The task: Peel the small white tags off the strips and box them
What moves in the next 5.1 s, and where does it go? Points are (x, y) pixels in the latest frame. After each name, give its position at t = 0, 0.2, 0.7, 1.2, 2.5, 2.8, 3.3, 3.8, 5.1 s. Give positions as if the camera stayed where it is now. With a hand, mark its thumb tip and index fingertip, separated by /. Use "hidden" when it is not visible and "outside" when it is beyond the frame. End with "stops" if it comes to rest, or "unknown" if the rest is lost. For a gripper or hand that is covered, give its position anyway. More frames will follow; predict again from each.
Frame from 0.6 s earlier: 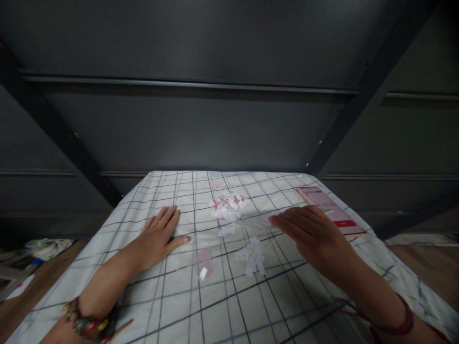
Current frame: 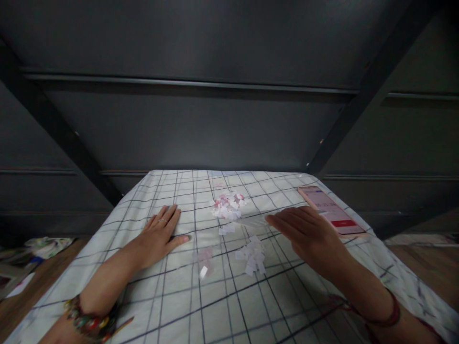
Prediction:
folded white printed paper: (260, 223) (262, 224) (260, 225) (266, 223) (273, 216) (267, 215) (267, 214) (270, 218) (266, 217)
left hand: (188, 237)/(181, 211) (189, 237)/(179, 211) (189, 236)/(180, 211) (188, 236)/(181, 209) (196, 247)/(202, 223) stops
right hand: (294, 223)/(270, 224) (296, 224)/(270, 227) (285, 227)/(268, 232) (296, 220)/(275, 228) (308, 215)/(282, 216) (298, 215)/(275, 218) (296, 216)/(273, 218) (305, 217)/(280, 221) (293, 218)/(269, 223)

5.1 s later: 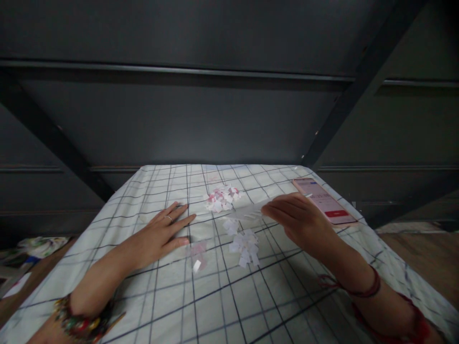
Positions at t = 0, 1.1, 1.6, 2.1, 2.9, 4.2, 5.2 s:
folded white printed paper: (257, 210) (258, 215) (267, 216) (250, 219) (252, 218) (250, 209) (262, 218)
left hand: (188, 240)/(195, 218) (189, 241)/(195, 215) (193, 247)/(201, 228) (184, 233)/(186, 212) stops
right hand: (284, 210)/(260, 216) (288, 210)/(268, 218) (292, 208)/(271, 215) (279, 220)/(254, 224) (285, 219)/(261, 224) (279, 207)/(258, 210) (290, 210)/(269, 217)

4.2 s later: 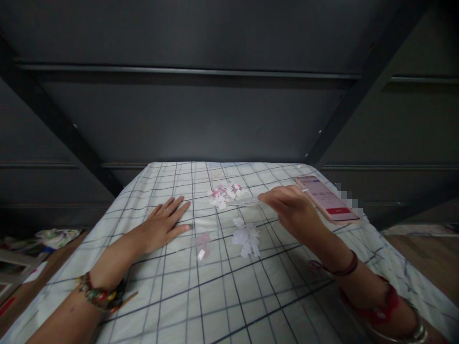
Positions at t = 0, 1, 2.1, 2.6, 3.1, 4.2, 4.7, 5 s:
folded white printed paper: (252, 203) (263, 210) (242, 211) (250, 216) (239, 207) (244, 220) (250, 204) (248, 203)
pink paper scrap: hidden (221, 217) hidden (218, 227) (207, 254) stops
right hand: (280, 201)/(260, 204) (291, 203)/(270, 210) (271, 212)/(247, 214) (278, 213)/(260, 220) (267, 208)/(244, 210) (275, 220)/(253, 224) (279, 204)/(258, 208) (276, 204)/(256, 206)

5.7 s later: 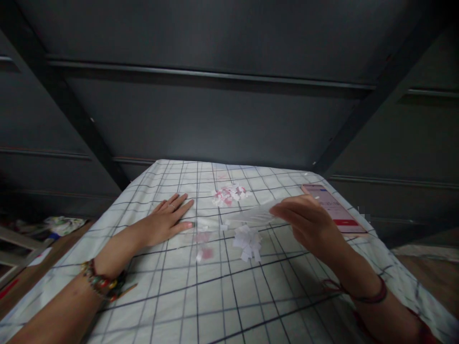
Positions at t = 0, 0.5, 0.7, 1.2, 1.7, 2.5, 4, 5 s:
folded white printed paper: (260, 214) (265, 210) (273, 212) (250, 201) (249, 202) (252, 203) (251, 215) (241, 223)
left hand: (192, 224)/(192, 203) (190, 223)/(193, 203) (191, 224)/(193, 203) (195, 225)/(196, 202) (195, 227)/(198, 203) (196, 227)/(198, 204) (193, 226)/(197, 204) (198, 226)/(204, 210)
right hand: (286, 210)/(266, 217) (291, 209)/(275, 218) (299, 207)/(280, 214) (278, 206)/(251, 197) (276, 205)/(251, 201) (284, 206)/(260, 203) (286, 217)/(257, 216) (268, 227)/(249, 230)

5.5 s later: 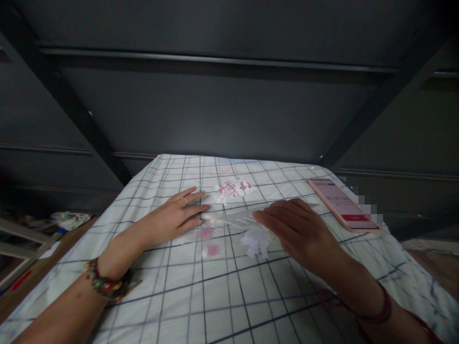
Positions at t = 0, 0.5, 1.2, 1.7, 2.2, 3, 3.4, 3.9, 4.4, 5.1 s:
folded white printed paper: (247, 218) (244, 220) (247, 222) (254, 215) (273, 208) (251, 202) (256, 203) (256, 208) stops
left hand: (201, 221)/(209, 209) (201, 219)/(211, 211) (199, 221)/(214, 219) (201, 215)/(209, 208) (196, 216)/(197, 198) stops
right hand: (282, 218)/(254, 220) (263, 225)/(248, 225) (270, 226)/(254, 228) (288, 211)/(266, 220) (304, 204)/(280, 208) (280, 205)/(257, 204) (293, 206)/(264, 206) (289, 209)/(261, 210) (278, 214)/(259, 216) (278, 215)/(259, 217)

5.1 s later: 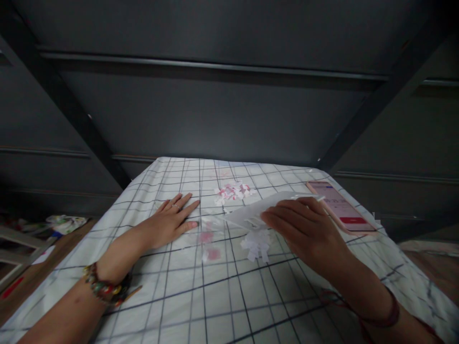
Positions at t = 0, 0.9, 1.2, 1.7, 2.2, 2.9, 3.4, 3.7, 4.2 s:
folded white printed paper: (257, 213) (271, 205) (245, 202) (247, 203) (267, 212) (283, 213) (282, 195) (294, 190) (281, 179)
left hand: (197, 223)/(198, 203) (198, 223)/(198, 203) (198, 223)/(198, 203) (197, 223)/(199, 203) (197, 223)/(198, 203) (201, 225)/(207, 204) (202, 227)/(210, 206) (204, 229)/(211, 208) (212, 239)/(224, 218)
right hand: (279, 219)/(259, 221) (302, 205)/(278, 208) (262, 210)/(246, 204) (271, 209)/(252, 208) (301, 208)/(275, 211) (314, 204)/(288, 206) (302, 197)/(288, 198) (326, 189)/(304, 185) (303, 176)/(290, 177)

